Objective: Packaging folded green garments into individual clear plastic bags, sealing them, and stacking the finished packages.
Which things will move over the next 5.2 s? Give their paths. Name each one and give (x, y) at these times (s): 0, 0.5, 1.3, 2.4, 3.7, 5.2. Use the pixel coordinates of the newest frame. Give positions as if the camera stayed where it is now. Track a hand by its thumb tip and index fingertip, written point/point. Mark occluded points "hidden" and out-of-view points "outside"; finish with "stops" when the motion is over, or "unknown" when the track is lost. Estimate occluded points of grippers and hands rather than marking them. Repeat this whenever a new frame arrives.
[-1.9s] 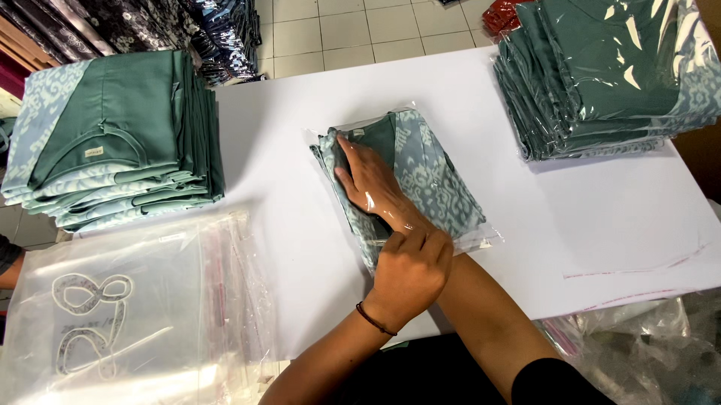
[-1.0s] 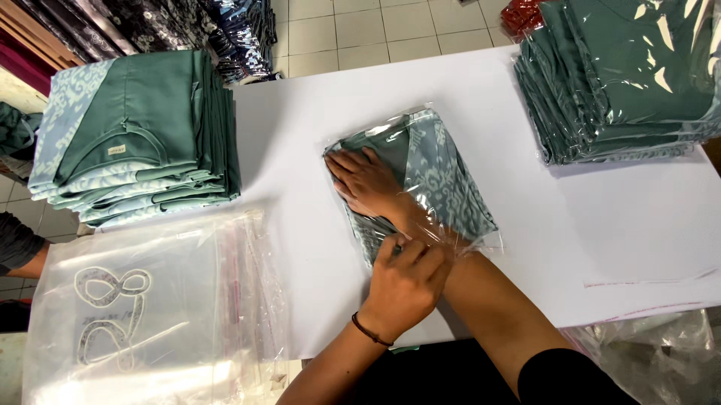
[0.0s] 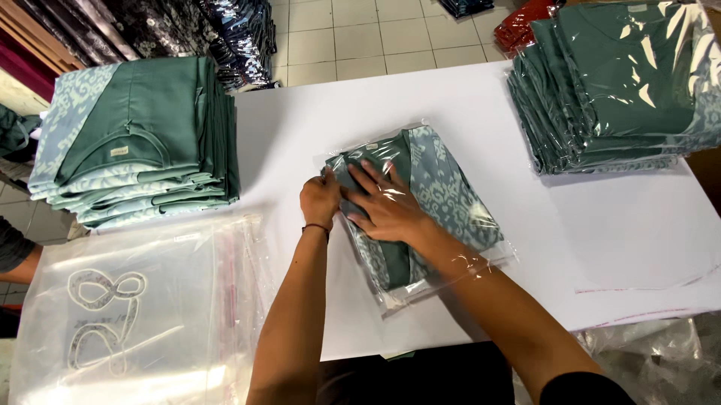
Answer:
folded green garment in clear plastic bag: (412, 208) (390, 197) (397, 185) (398, 186) (390, 203) (393, 178)
left hand: (331, 171)/(336, 185) (321, 154)/(320, 165) (341, 192)/(340, 210) (347, 210)/(341, 232) (380, 190)/(354, 194) (356, 234)/(368, 218)
right hand: (353, 216)/(343, 190) (395, 221)/(416, 175) (361, 260)/(345, 226) (365, 277)/(349, 243) (437, 178)/(431, 180) (446, 212)/(438, 208)

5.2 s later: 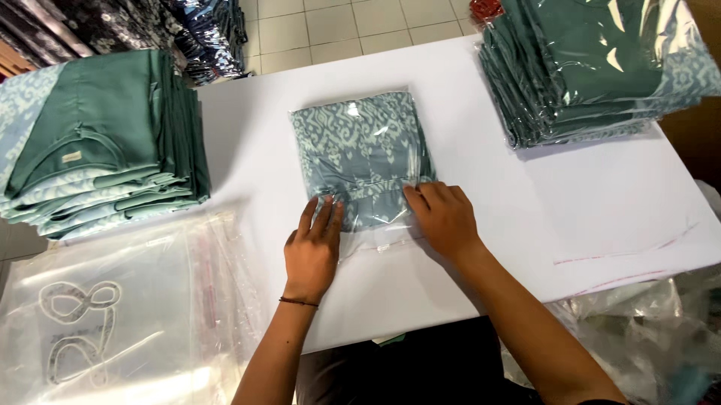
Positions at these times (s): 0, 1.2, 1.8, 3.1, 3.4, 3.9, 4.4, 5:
left hand: (330, 224)/(340, 206) (321, 234)/(334, 210) (331, 231)/(340, 213) (348, 167)/(342, 140) (325, 182)/(298, 175) (323, 215)/(305, 236) (320, 226)/(316, 233) (333, 249)/(310, 220)
right hand: (420, 194)/(412, 190) (415, 213)/(406, 201) (418, 213)/(422, 218) (355, 162)/(365, 129) (355, 181)/(368, 143) (362, 198)/(372, 164) (347, 237)/(341, 193) (424, 225)/(425, 187)

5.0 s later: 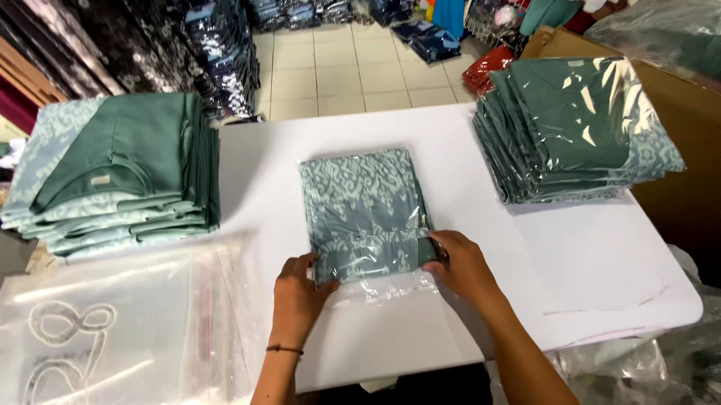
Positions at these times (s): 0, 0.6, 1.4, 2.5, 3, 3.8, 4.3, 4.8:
thin adhesive backing strip: hidden hidden (386, 282) (453, 299) (600, 320) (550, 305) stops
left hand: (336, 287)/(317, 257) (335, 282)/(323, 259) (318, 294)/(320, 295) (312, 294)/(317, 295) (313, 300)/(314, 299) (327, 301)/(324, 303) (326, 301)/(328, 299) (312, 294)/(316, 290)
right hand: (425, 268)/(427, 233) (419, 261)/(431, 245) (338, 294)/(340, 292) (504, 321)/(506, 318) (660, 316)/(664, 313) (453, 270)/(447, 269) (448, 275)/(447, 275) (448, 260)/(447, 262)

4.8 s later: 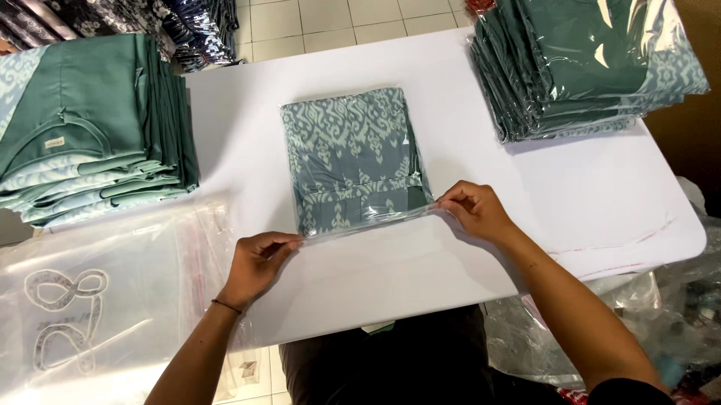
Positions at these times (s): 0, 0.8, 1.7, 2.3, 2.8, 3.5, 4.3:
folded green garment in clear plastic bag: (354, 161) (356, 155) (359, 166) (360, 166) (359, 187) stops
left hand: (299, 249)/(302, 244) (285, 207)/(293, 216) (305, 223)/(303, 223) (357, 168)/(349, 138) (355, 174)/(350, 151) (351, 165)/(350, 143) (351, 166)/(349, 144)
right hand: (440, 207)/(439, 209) (442, 180)/(444, 188) (436, 201)/(428, 200) (362, 165)/(363, 129) (360, 172)/(361, 138) (359, 162)/(361, 130) (358, 162)/(361, 132)

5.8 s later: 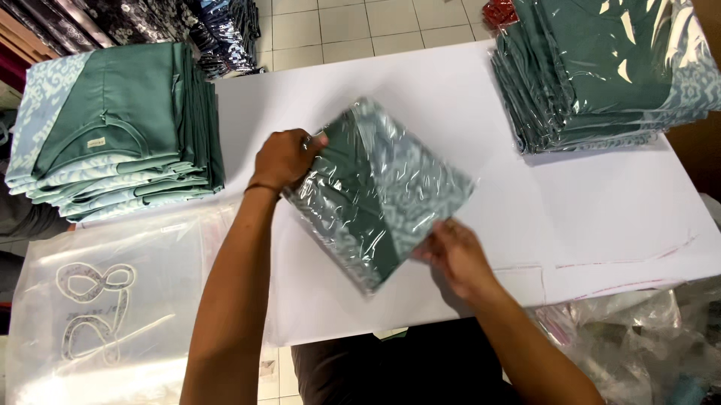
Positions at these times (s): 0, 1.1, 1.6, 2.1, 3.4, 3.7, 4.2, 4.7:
folded green garment in clear plastic bag: (377, 194) (363, 205) (359, 206) (399, 210) (671, 21) (671, 21) (661, 14) (565, 27)
left hand: (320, 135)/(314, 143) (357, 184)/(352, 158) (342, 184)/(326, 155) (335, 203)/(329, 209) (598, 35)/(563, 42) (586, 51)/(558, 54) (556, 77)/(545, 65) (358, 131)/(352, 124)
right hand: (447, 214)/(434, 216) (357, 178)/(366, 149) (379, 197)/(390, 165) (441, 205)/(454, 189) outside (603, 33)/outside (597, 36)/outside (478, 81)/(486, 47)

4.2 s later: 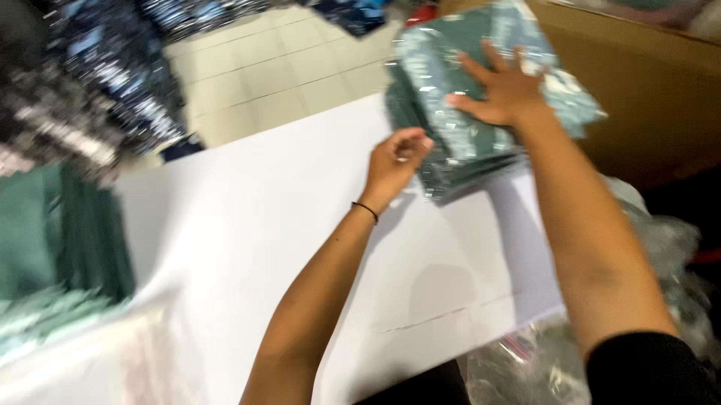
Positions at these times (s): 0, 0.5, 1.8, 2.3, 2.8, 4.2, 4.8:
folded green garment in clear plastic bag: (487, 84) (408, 109) stops
folded green garment with patterned panel: (22, 225) (22, 225) (18, 222) (20, 224) (32, 189) (307, 255) (305, 250)
left hand: (424, 142)/(416, 129) (237, 239)/(235, 228) (7, 275)/(19, 276) (15, 291)/outside outside (187, 251)/(180, 246) (219, 279)/(212, 291)
right hand: (447, 103)/(457, 59) (357, 157)/(356, 126) (252, 331)/(244, 309) (251, 331)/(244, 310) (172, 285)/(160, 295) (327, 274)/(330, 228) (323, 260)/(331, 223)

